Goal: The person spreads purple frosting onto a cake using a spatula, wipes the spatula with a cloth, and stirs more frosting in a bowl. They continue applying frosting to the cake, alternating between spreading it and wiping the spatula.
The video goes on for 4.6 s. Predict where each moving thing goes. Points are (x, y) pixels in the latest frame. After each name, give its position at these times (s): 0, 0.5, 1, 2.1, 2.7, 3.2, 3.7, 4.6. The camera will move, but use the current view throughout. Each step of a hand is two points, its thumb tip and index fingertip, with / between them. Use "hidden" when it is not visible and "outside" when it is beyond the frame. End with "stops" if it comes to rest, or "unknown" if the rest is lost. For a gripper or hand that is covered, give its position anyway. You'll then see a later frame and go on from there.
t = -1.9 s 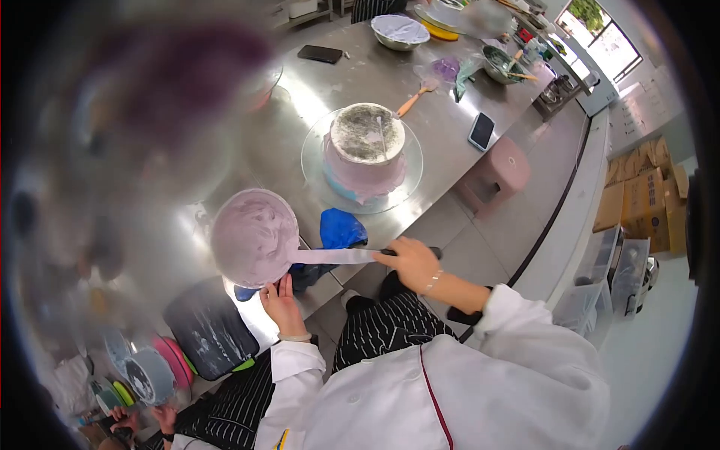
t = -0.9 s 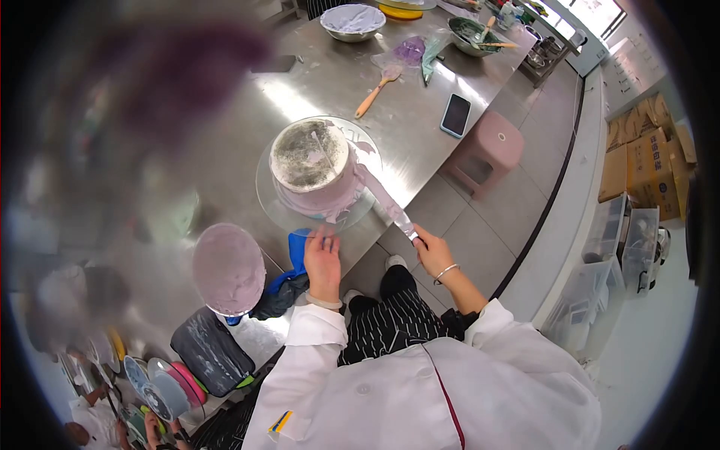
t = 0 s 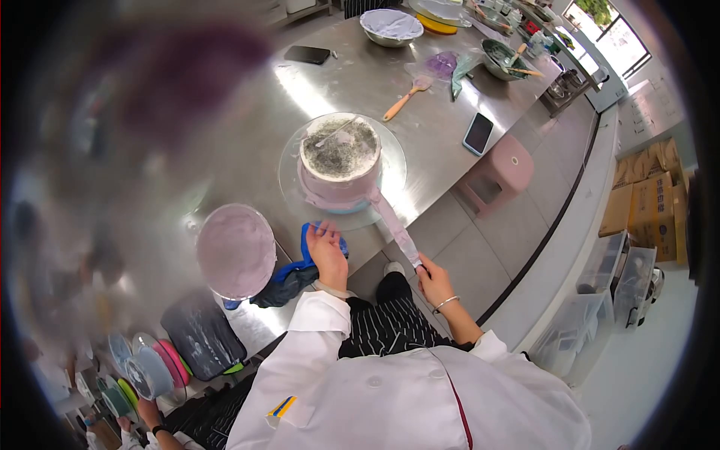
metal icing spatula with black handle: (401, 234) (394, 244) (380, 248) (267, 283) (326, 170) (331, 186) (293, 172) (282, 161)
purple frosted cake on glass turntable: (341, 162) (339, 164) (336, 165) (310, 186) (337, 174) (338, 188) (326, 187) (318, 187)
left hand: (330, 234)/(315, 220) (339, 240)/(322, 224) (339, 257)/(322, 236) (253, 293)/(252, 291) (331, 236)/(337, 228) (329, 236)/(338, 220) stops
right hand: (419, 268)/(417, 252) (412, 279)/(410, 264) (399, 283)/(399, 268) (286, 284)/(285, 280) (399, 155)/(365, 145) (351, 156)/(346, 149) (316, 140)/(308, 138) (308, 133)/(299, 129)

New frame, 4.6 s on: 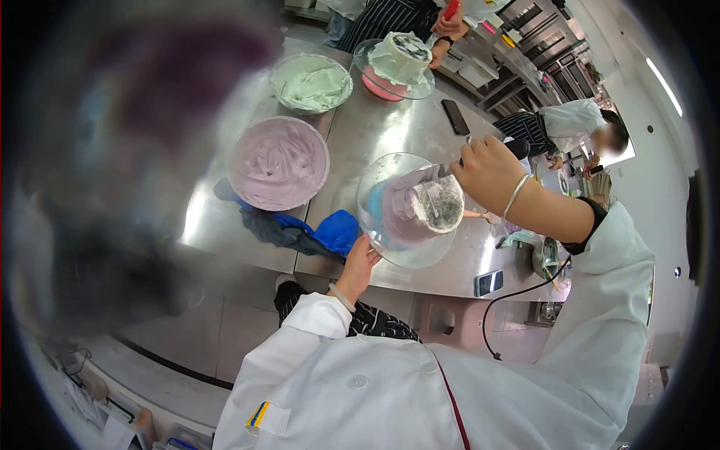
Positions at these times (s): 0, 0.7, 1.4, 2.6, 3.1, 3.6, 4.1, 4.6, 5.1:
metal icing spatula with black handle: (436, 172) (418, 173) (438, 190) (423, 184) (432, 195) (449, 201) (289, 209) (342, 199) (466, 201)
left hand: (365, 236)/(375, 233) (361, 233)/(373, 231) (357, 229)/(368, 226) (346, 223)/(358, 219) (341, 217)/(354, 213) (350, 230)/(360, 229) (247, 202)/(250, 198) (290, 221)/(291, 218) (357, 220)/(363, 222)
right hand: (473, 182)/(470, 173) (459, 173)/(459, 170) (478, 192)/(474, 187) (480, 189)/(464, 180) (464, 199)/(460, 191) (487, 210)/(479, 202) (305, 222)/(300, 215) (379, 237)/(369, 217) (496, 218)/(488, 202)

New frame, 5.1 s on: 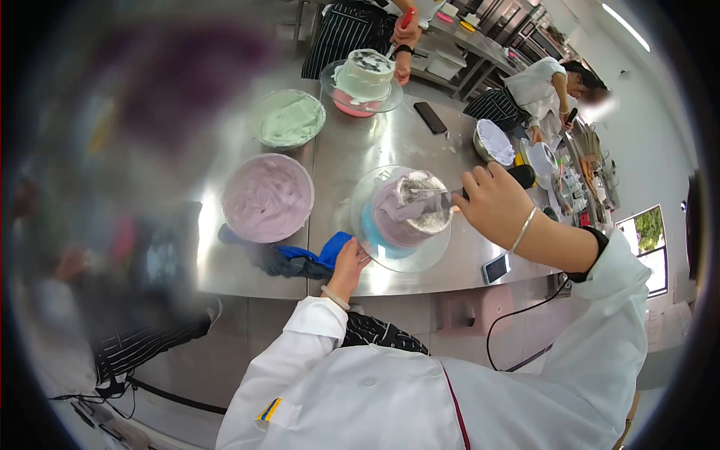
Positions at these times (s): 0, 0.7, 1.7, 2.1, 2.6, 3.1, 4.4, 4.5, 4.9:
metal icing spatula with black handle: (443, 199) (413, 181) (400, 179) (410, 181) (420, 171) (426, 199) (414, 201) (445, 193) (460, 204)
left hand: (354, 238)/(361, 238) (361, 247)/(368, 244) (359, 244)/(366, 243) (358, 242)/(366, 240) (360, 245)/(367, 242) (354, 241)/(362, 240) (346, 255)/(347, 251) (360, 251)/(366, 252) (359, 245)/(365, 247)
right hand: (475, 208)/(464, 195) (442, 189)/(441, 181) (430, 180)/(432, 177) (443, 181)/(445, 176) (451, 167)/(447, 165) (460, 188)/(459, 188) (472, 227)/(457, 206) (504, 210)/(488, 194) (497, 206)/(494, 198)

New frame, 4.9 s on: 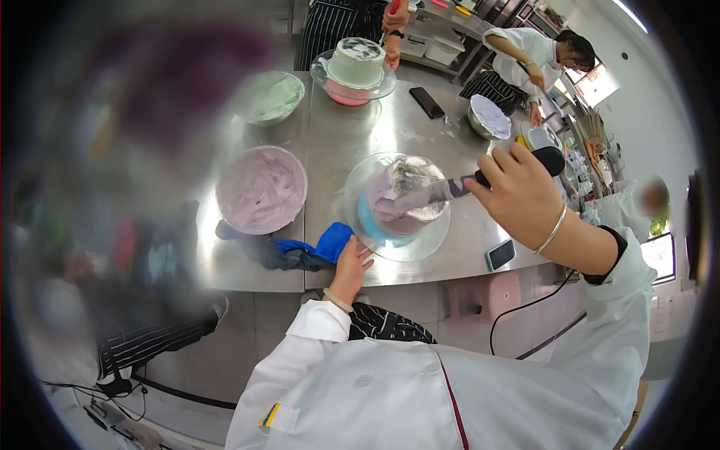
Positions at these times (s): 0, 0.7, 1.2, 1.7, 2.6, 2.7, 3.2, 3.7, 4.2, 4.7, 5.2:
metal icing spatula with black handle: (448, 190) (418, 169) (406, 171) (416, 185) (408, 190) (406, 186) (438, 174) (285, 226) (288, 232) (446, 196) (423, 194)
left hand: (353, 236)/(361, 237) (352, 236)/(362, 235) (349, 233)/(362, 234) (341, 228)/(350, 227) (345, 233)/(356, 229) (339, 238)/(351, 230) (349, 243)/(356, 239) (241, 234)/(241, 229) (264, 242)/(260, 235) (351, 236)/(360, 236) (348, 235)/(357, 234)
right hand: (489, 191)/(484, 183) (447, 173)/(449, 171) (433, 166)/(436, 167) (445, 181)/(448, 180) (427, 193)/(426, 190) (432, 196)/(434, 194) (506, 161)/(483, 155) (299, 232)/(295, 226) (310, 251)/(296, 242) (495, 204)/(475, 196) (454, 196)/(446, 188)

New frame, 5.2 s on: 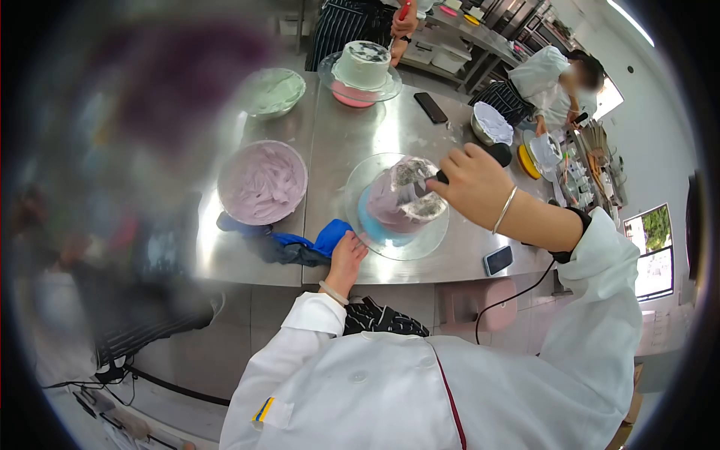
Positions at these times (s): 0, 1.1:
metal icing spatula with black handle: (421, 189) (392, 166)
right hand: (451, 191)/(443, 184) (425, 151)/(424, 151)

